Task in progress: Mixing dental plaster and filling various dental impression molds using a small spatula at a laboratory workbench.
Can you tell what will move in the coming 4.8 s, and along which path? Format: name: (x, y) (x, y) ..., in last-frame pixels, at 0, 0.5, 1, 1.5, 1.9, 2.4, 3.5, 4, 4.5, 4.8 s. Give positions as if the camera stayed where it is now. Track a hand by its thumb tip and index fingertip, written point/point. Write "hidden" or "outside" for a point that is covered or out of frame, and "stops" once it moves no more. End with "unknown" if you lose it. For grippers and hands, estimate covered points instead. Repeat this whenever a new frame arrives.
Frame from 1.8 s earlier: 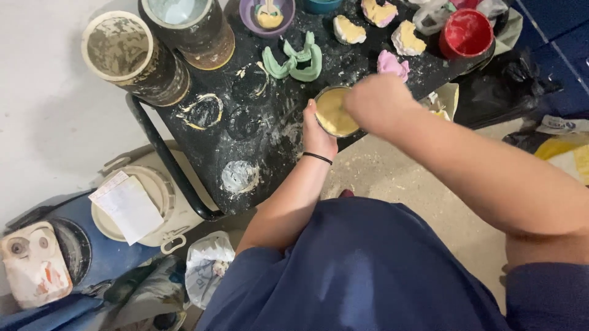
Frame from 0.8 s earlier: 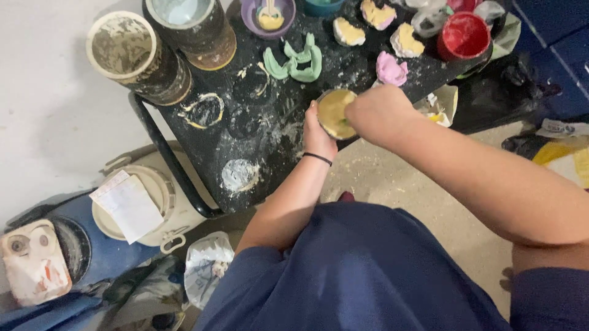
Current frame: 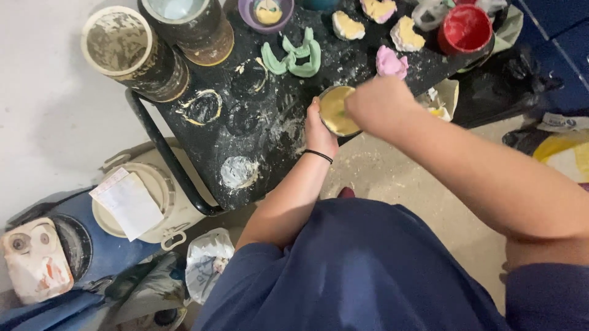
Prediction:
small bowl of yellow plaster: (341, 111) (344, 109) (342, 109) (343, 108) (346, 107) (348, 109) (349, 110) (347, 104) (340, 96) (354, 103)
green spatula: (346, 113) (346, 114) (346, 114) (353, 108) (359, 102) (361, 101) (372, 111) (379, 108) (404, 108) (387, 73)
left hand: (318, 98)/(328, 97) (319, 95)/(329, 93) (318, 95)/(329, 95) (318, 95)/(328, 93) (321, 92)/(331, 91) (324, 93)/(334, 94) (319, 92)/(335, 93) (320, 85)/(334, 84) (311, 78)/(327, 77) (325, 72)/(350, 78)
right hand: (372, 110)/(377, 123) (369, 106)/(371, 119) (365, 112)/(371, 117) (363, 110)/(373, 120) (382, 98)/(384, 108) (371, 97)/(374, 109) (387, 114)/(379, 102) (399, 114)/(403, 108) (422, 107)/(426, 119) (404, 80)/(400, 65)

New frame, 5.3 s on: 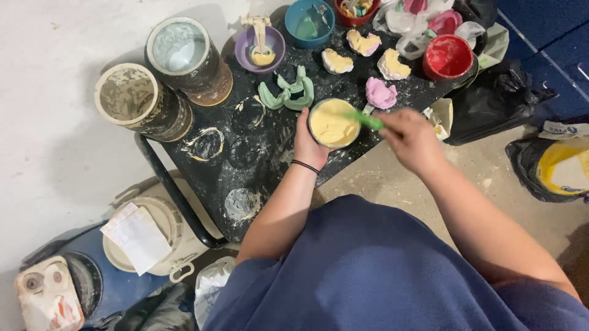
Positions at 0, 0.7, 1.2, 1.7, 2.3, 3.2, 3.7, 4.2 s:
small bowl of yellow plaster: (334, 123) (336, 124) (351, 137) (357, 131) (338, 126) (333, 132) (334, 135) (333, 140)
green spatula: (365, 120) (372, 115) (335, 124) (343, 110) (346, 121) hidden hidden (343, 130)
left hand: (304, 107)/(326, 109) (304, 103)/(329, 105) (322, 111)/(345, 119) (333, 113)/(344, 107) (320, 122)/(323, 109) (311, 122)/(317, 112) (311, 122)/(319, 119) (311, 124)/(319, 123)
right hand: (381, 132)/(375, 118) (395, 118)/(388, 112) (354, 117)/(334, 113) (367, 93)/(347, 94) (363, 134)/(369, 131) (359, 142)/(361, 152) (365, 146)/(366, 157) (365, 136)/(366, 151)

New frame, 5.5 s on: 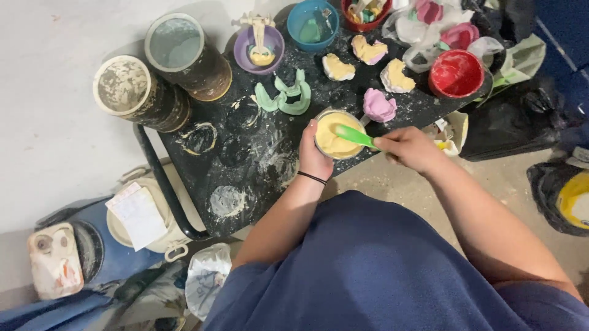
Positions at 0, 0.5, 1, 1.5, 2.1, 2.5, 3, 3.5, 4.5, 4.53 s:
small bowl of yellow plaster: (339, 135) (330, 145) stops
green spatula: (359, 138) (367, 143) (409, 134) (453, 156) (456, 117) (378, 123) (358, 152) (360, 161) (364, 166) (364, 167)
pink dental impression mold: (379, 106) (379, 106) (379, 106) (381, 108) (390, 132) (303, 129) (295, 158) (297, 153) (323, 155) (324, 156)
left hand: (314, 120)/(323, 115) (308, 138)/(315, 127) (319, 134)/(316, 102) (376, 127)/(366, 94) (387, 155)/(389, 102) (314, 153)/(284, 109) (309, 176)/(286, 147) (307, 170)/(288, 143) (330, 180)/(309, 136) (330, 179)/(309, 135)
right hand: (376, 140)/(375, 147) (372, 141)/(351, 152) (413, 138)/(386, 145) (453, 157)/(436, 171) (405, 146)/(422, 142) (391, 142)/(388, 145) (357, 157)/(355, 148) (375, 157)/(368, 154) (372, 180)/(375, 165) (370, 180)/(372, 166)

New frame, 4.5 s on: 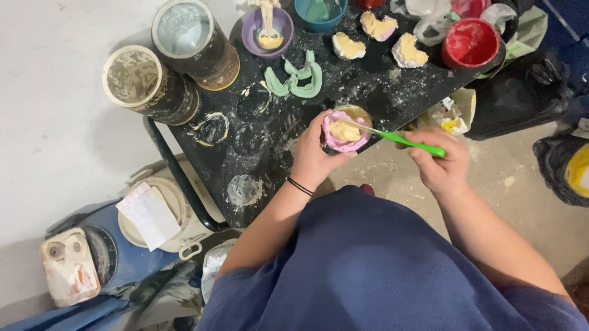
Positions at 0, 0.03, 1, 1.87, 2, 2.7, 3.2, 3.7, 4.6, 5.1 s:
green spatula: (391, 137) (391, 138) (387, 126) (378, 121) (378, 122) (380, 119) stops
pink dental impression mold: (345, 131) (346, 132) (339, 144) (342, 143) (343, 145) (340, 142) stops
left hand: (354, 156)/(330, 112) (354, 155)/(330, 112) (348, 162)/(323, 126) (352, 163)/(328, 128) (352, 163)/(327, 128) (350, 160)/(325, 123) stops
right hand: (402, 150)/(402, 135) (399, 151)/(400, 136) (386, 129)/(393, 120) (377, 122)/(381, 119) (377, 121)/(381, 117) (378, 119)/(384, 116) (378, 117)/(384, 114) stops

